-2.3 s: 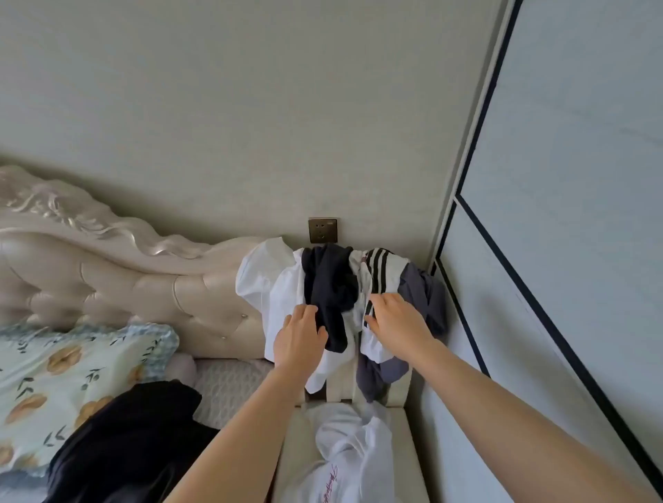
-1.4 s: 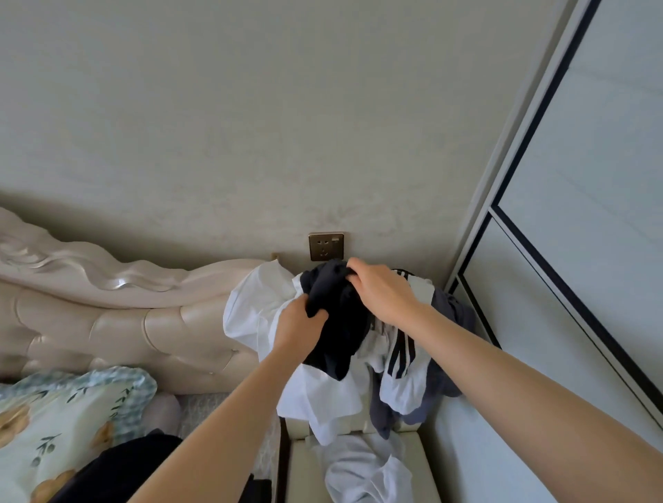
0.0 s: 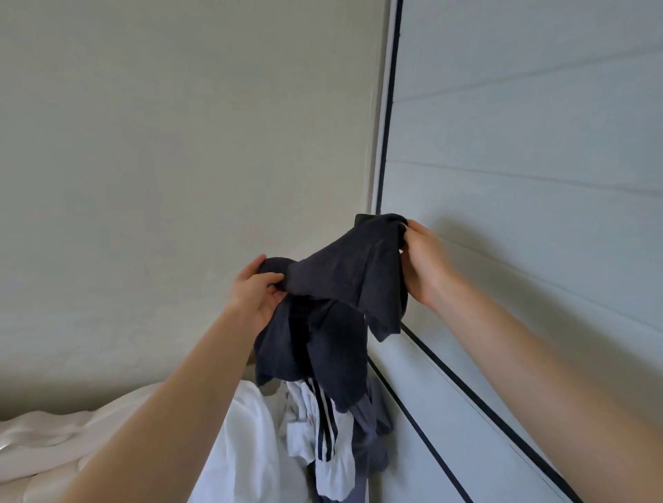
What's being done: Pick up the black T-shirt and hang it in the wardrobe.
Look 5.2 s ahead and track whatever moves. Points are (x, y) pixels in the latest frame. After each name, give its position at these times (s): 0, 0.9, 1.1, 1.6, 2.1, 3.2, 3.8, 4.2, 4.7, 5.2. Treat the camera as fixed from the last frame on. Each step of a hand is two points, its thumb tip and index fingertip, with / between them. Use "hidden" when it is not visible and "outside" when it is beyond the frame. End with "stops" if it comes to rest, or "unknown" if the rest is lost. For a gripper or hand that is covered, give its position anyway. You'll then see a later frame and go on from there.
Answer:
black T-shirt with pink logo: (331, 306) outside outside hidden hidden hidden hidden hidden hidden hidden
left hand: (281, 283)/(269, 260) (461, 403)/(463, 369) outside/(545, 481) unknown
right hand: (393, 234)/(379, 223) outside outside outside unknown

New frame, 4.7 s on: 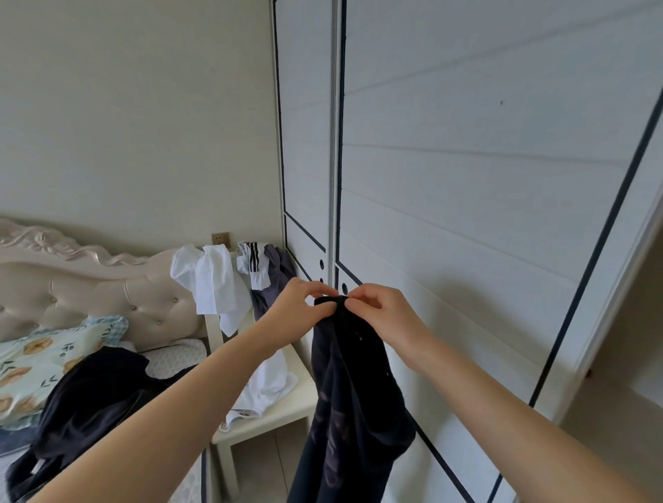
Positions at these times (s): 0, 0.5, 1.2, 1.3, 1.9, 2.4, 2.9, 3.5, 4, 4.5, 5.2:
black T-shirt with pink logo: (352, 404) (351, 401) (345, 377) (359, 378) (586, 473) outside outside outside outside outside outside
left hand: (336, 304)/(342, 297) (336, 302)/(326, 297) (279, 260)/(294, 262) (281, 260)/(294, 262) (450, 280)/(446, 282) outside outside unknown
right hand: (346, 299)/(340, 303) (349, 310)/(348, 304) (448, 302)/(433, 303) (447, 291)/(446, 296) outside unknown

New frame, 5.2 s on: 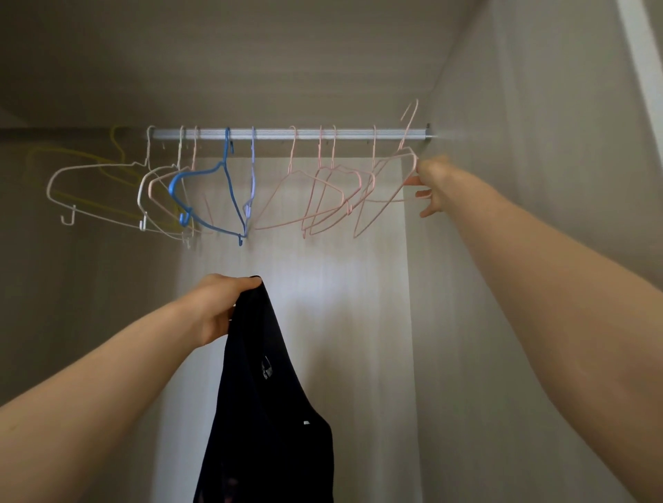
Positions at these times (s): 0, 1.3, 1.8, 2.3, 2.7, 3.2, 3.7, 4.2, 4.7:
black T-shirt with pink logo: (266, 410) outside outside outside outside outside outside outside outside
pink wire hanger: (392, 181) outside outside outside (214, 478) (203, 459) (168, 460) (174, 458) (223, 421)
left hand: (263, 283)/(262, 293) (153, 453)/(148, 464) (104, 487)/(101, 499) (181, 457)/(191, 465) (204, 404)/(200, 408) (198, 393)/(208, 397) (160, 398)/(174, 395) (168, 418)/(180, 413) (167, 419)/(144, 440)
right hand: (418, 172)/(413, 176) (320, 485)/outside outside outside (305, 487)/outside outside outside (292, 467)/(286, 473) (310, 402)/(299, 400)

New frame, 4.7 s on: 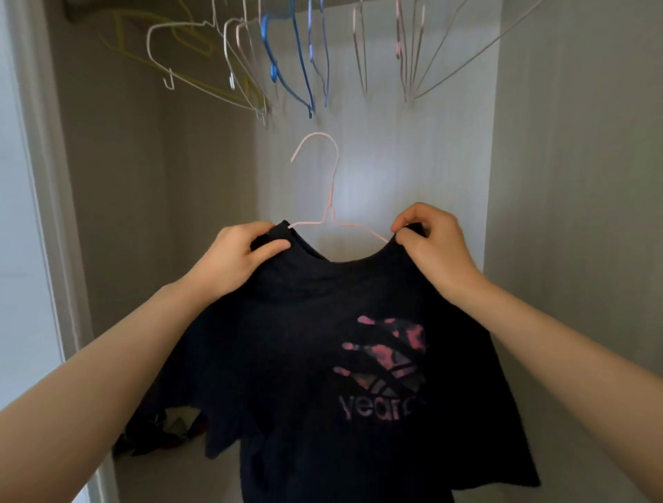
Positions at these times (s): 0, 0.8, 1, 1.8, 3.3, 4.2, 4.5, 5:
black T-shirt with pink logo: (342, 368) (328, 344) (328, 340) (344, 318) (515, 250) (497, 176) (490, 193) (467, 213)
pink wire hanger: (331, 239) (331, 192) (326, 182) (327, 152) (496, 36) outside (492, 14) outside
left hand: (286, 241)/(272, 255) (259, 207)/(254, 220) (260, 198)/(254, 213) (255, 189)/(257, 191) (514, 214)/(505, 175) (494, 122)/(498, 117) (489, 136)/(490, 126) (483, 162)/(477, 139)
right hand: (399, 233)/(391, 229) (405, 211)/(401, 219) (392, 198)/(401, 214) (438, 186)/(419, 212) (560, 68)/(546, 84) (537, 4)/(528, 28) (523, 57)/(521, 14) (492, 80)/(511, 29)

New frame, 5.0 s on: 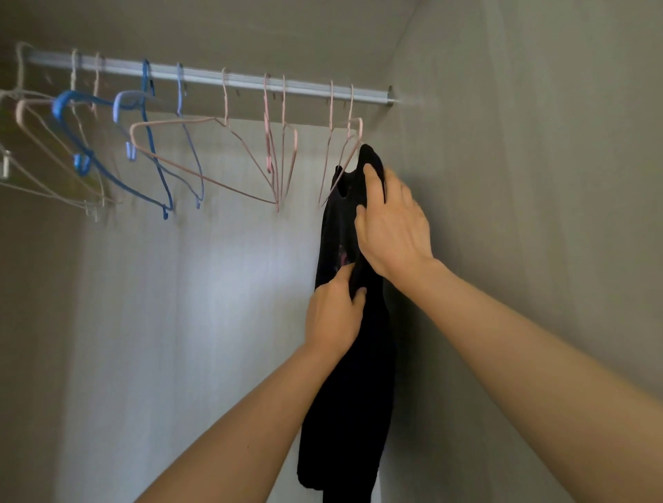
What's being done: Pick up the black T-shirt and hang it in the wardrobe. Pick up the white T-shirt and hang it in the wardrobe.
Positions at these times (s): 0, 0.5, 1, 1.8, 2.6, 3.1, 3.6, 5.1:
black T-shirt with pink logo: (354, 342) (377, 390) (382, 417) hidden hidden hidden hidden hidden
left hand: (363, 284)/(355, 259) (316, 375)/(312, 341) outside unknown
right hand: (362, 206)/(373, 165) (332, 315)/(341, 265) outside unknown

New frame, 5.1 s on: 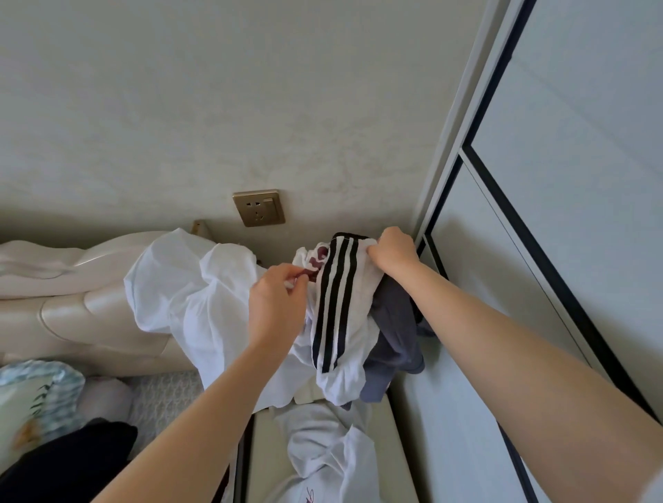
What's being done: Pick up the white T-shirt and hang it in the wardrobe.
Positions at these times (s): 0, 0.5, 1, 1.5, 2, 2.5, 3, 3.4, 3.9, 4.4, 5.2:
white T-shirt with black stripes and red lettering: (338, 311) (338, 296) (319, 334) (339, 349) outside outside outside outside outside outside hidden
left hand: (299, 271)/(304, 269) (311, 257)/(300, 257) (318, 314)/(320, 323) (332, 408)/(334, 408) outside/(116, 426) outside unknown
right hand: (376, 249)/(380, 252) (352, 220)/(357, 229) (353, 257)/(350, 283) (355, 292)/(337, 272) outside unknown

